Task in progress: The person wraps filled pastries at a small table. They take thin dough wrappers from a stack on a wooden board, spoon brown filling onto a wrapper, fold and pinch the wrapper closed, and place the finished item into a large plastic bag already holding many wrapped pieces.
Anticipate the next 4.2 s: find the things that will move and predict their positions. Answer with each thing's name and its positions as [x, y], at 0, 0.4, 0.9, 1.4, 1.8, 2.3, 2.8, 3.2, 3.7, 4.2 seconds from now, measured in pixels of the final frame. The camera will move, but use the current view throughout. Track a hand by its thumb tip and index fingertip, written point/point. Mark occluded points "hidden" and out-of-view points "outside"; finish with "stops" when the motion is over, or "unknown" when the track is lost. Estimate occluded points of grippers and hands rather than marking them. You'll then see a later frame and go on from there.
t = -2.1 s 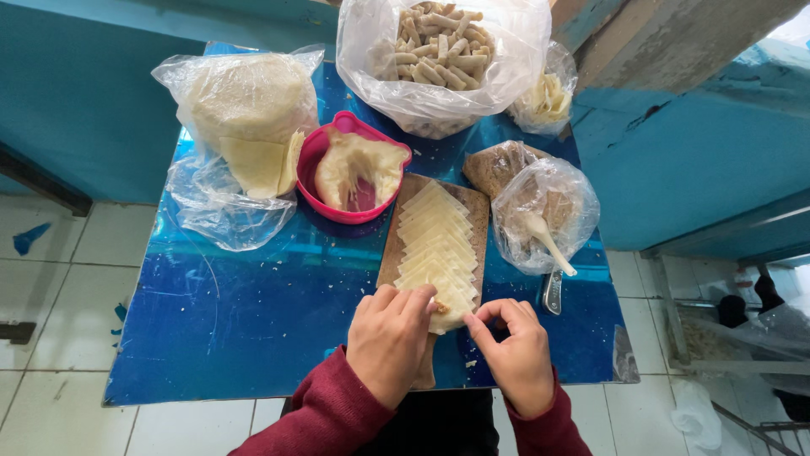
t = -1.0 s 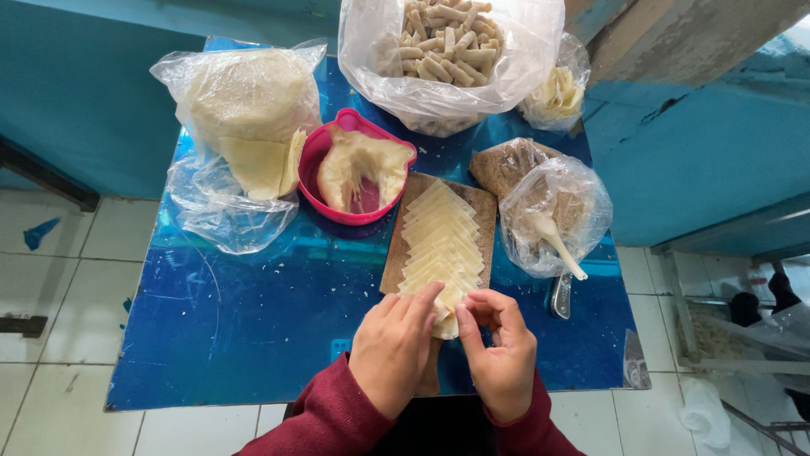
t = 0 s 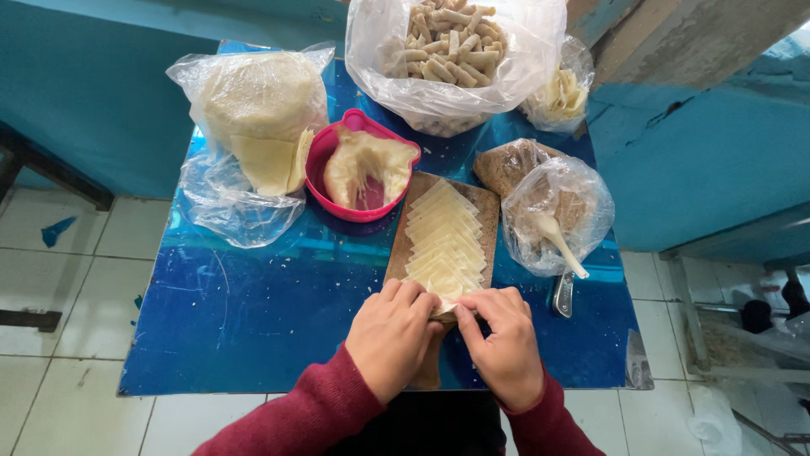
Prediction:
thin dough wrapper: [444, 307] [448, 305] [445, 295] [442, 295] [443, 293] [444, 289] [445, 285] [447, 283] [445, 277] [441, 271]
left hand: [436, 329]/[434, 307] [435, 304]/[429, 295] [418, 307]/[431, 298] [423, 305]/[428, 296] [421, 299]/[430, 297] [422, 298]/[429, 289] [421, 298]/[429, 288] [420, 295]/[431, 285] [424, 288]/[431, 280] [427, 283]/[429, 275]
right hand: [457, 310]/[458, 302] [452, 302]/[459, 305] [460, 306]/[450, 294] [453, 299]/[450, 294] [458, 300]/[449, 290] [454, 296]/[451, 289] [452, 297]/[448, 284] [452, 285]/[454, 279] [448, 285]/[448, 279] [452, 281]/[449, 272]

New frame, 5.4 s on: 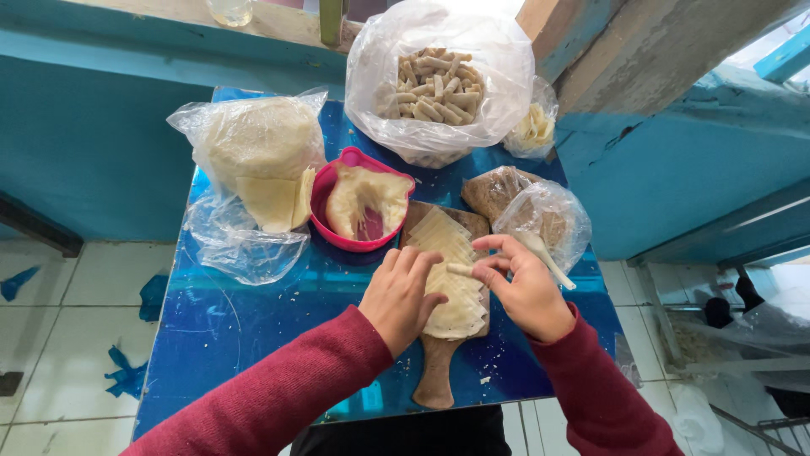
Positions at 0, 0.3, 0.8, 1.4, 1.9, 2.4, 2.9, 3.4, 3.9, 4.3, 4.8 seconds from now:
cream plastic spoon: [547, 258] [547, 258] [550, 258] [561, 233] [574, 243] [570, 246] [509, 294] [484, 307] [482, 308] [482, 307] [492, 302]
thin dough wrapper: [458, 270] [469, 285] hidden hidden hidden hidden hidden hidden hidden hidden hidden
left hand: [440, 298]/[441, 259] [460, 290]/[463, 276] [461, 52]/[448, 29] [441, 297]/[428, 283] [427, 311]/[413, 298] [425, 314]/[410, 303] [426, 313]/[411, 302] [422, 314]/[408, 304] [425, 314]/[423, 305] [431, 313]/[428, 302] [434, 314]/[435, 290]
right hand: [476, 269]/[475, 245] [501, 276]/[497, 257] [551, 283]/[568, 263] [563, 234]/[567, 232] [596, 237]/[585, 239] [587, 240]/[577, 240] [540, 289]/[527, 288] [503, 314]/[495, 308] [497, 318]/[492, 310] [500, 316]/[494, 310] [520, 296]/[508, 297]

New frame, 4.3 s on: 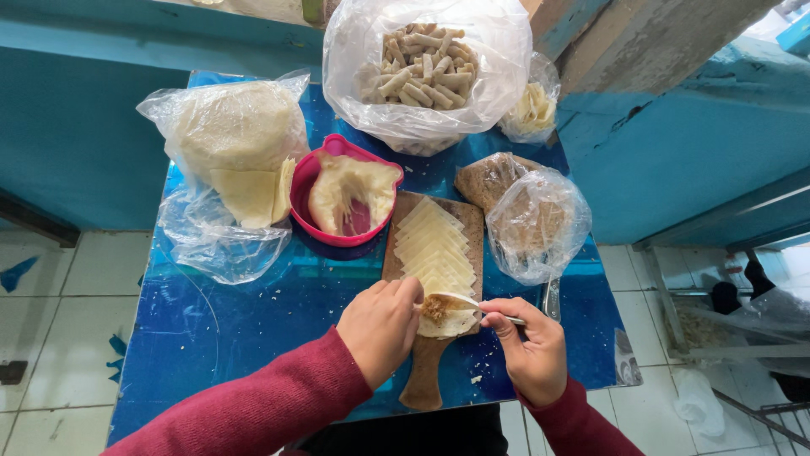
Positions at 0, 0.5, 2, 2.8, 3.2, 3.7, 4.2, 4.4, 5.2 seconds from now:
cream plastic spoon: [471, 307] [484, 299] [554, 239] stops
left hand: [418, 313]/[414, 301] [421, 314]/[422, 288] [429, 325]/[438, 294] [420, 332]/[427, 318] [424, 326]/[433, 309] [419, 331]/[424, 321] [425, 315]/[424, 307] [427, 306]/[423, 299] [414, 316]/[425, 307]
right hand: [491, 315]/[485, 308] [514, 292]/[501, 293] [466, 320]/[477, 303] [447, 327]/[451, 304] [449, 326]/[451, 314] [452, 337]/[450, 314] [449, 317]/[457, 309] [447, 309]/[458, 306] [448, 308]/[448, 306]

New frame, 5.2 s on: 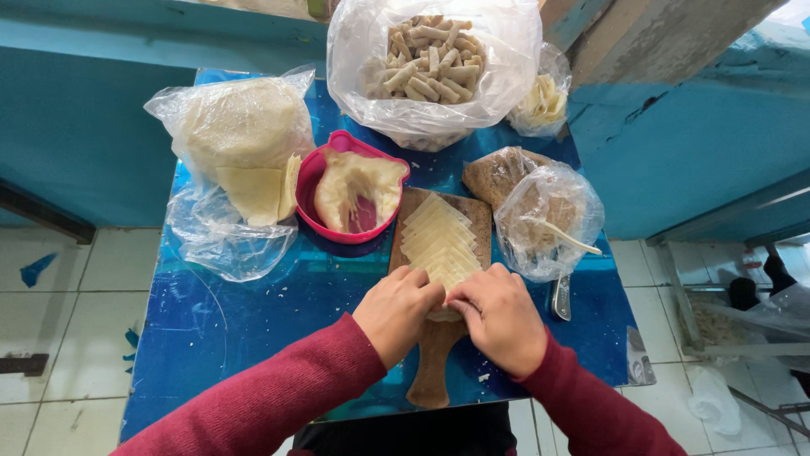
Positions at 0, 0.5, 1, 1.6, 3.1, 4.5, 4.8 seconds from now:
thin dough wrapper: [445, 303] [447, 301] [444, 289] [444, 283] [438, 265] hidden hidden
left hand: [420, 314]/[432, 305] [426, 314]/[431, 301] [418, 301]/[428, 292] [423, 297]/[435, 287] [426, 291]/[433, 257] [447, 243]/[440, 213] [423, 291]/[411, 269]
right hand: [455, 306]/[454, 303] [458, 307]/[450, 298] [454, 293]/[453, 286] [453, 292]/[450, 288] [462, 278]/[447, 258] [561, 230]/[559, 220] [594, 225]/[579, 222]

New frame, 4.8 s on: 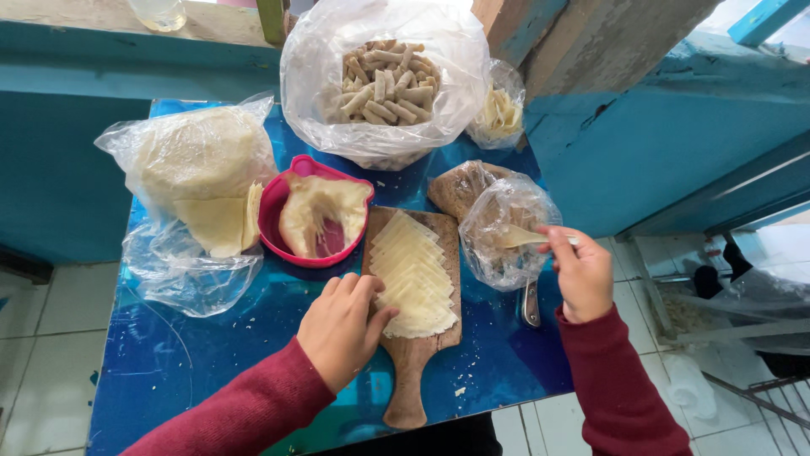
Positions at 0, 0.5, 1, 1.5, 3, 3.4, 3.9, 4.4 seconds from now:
cream plastic spoon: [534, 237] [514, 272] [441, 320] [532, 254] [508, 255] stops
left hand: [393, 311]/[379, 290] [387, 323]/[370, 309] [387, 324]/[377, 314] [390, 321]/[384, 316] [402, 336]/[413, 318] [416, 339]/[409, 318] [411, 314]/[408, 306] [401, 320]/[404, 309]
right hand: [554, 233]/[541, 230] [555, 267]/[538, 264] [458, 335]/[449, 323] [535, 271]/[530, 260] [445, 318]/[438, 307] [432, 314]/[431, 307] [425, 310]/[434, 308] [428, 316]/[422, 306]

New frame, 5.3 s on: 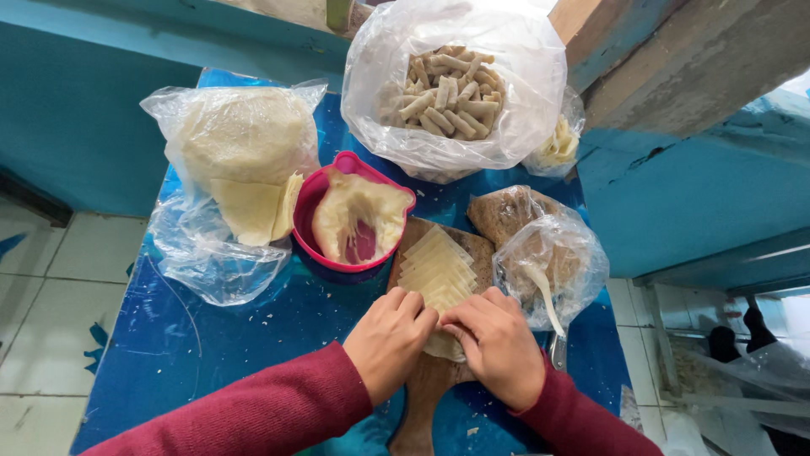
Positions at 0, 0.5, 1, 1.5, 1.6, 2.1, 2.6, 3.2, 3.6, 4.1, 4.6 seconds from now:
cream plastic spoon: [545, 293] [545, 293] [545, 293] [545, 293] [545, 293] [544, 294] [554, 282] [576, 273] [541, 302] [473, 334] [590, 294]
thin dough wrapper: [439, 327] [437, 323] [439, 312] [445, 295] [448, 293] [497, 266] hidden hidden hidden hidden hidden
left hand: [418, 338]/[423, 326] [416, 337]/[424, 324] [416, 335]/[425, 316] [428, 321]/[430, 289] [429, 322]/[432, 285] [459, 272]/[483, 248] [490, 182]/[482, 145] [424, 333]/[413, 318] [412, 332]/[405, 318] [413, 335]/[409, 324] [423, 335]/[431, 313]
right hand: [449, 328]/[448, 325] [447, 328]/[446, 318] [451, 320]/[443, 306] [461, 301]/[453, 276] [469, 300]/[467, 274] [546, 332]/[564, 306] [562, 309]/[566, 291] [615, 281]/[604, 274] [592, 312]/[576, 305] [491, 365]/[490, 355] [601, 324]/[602, 315]

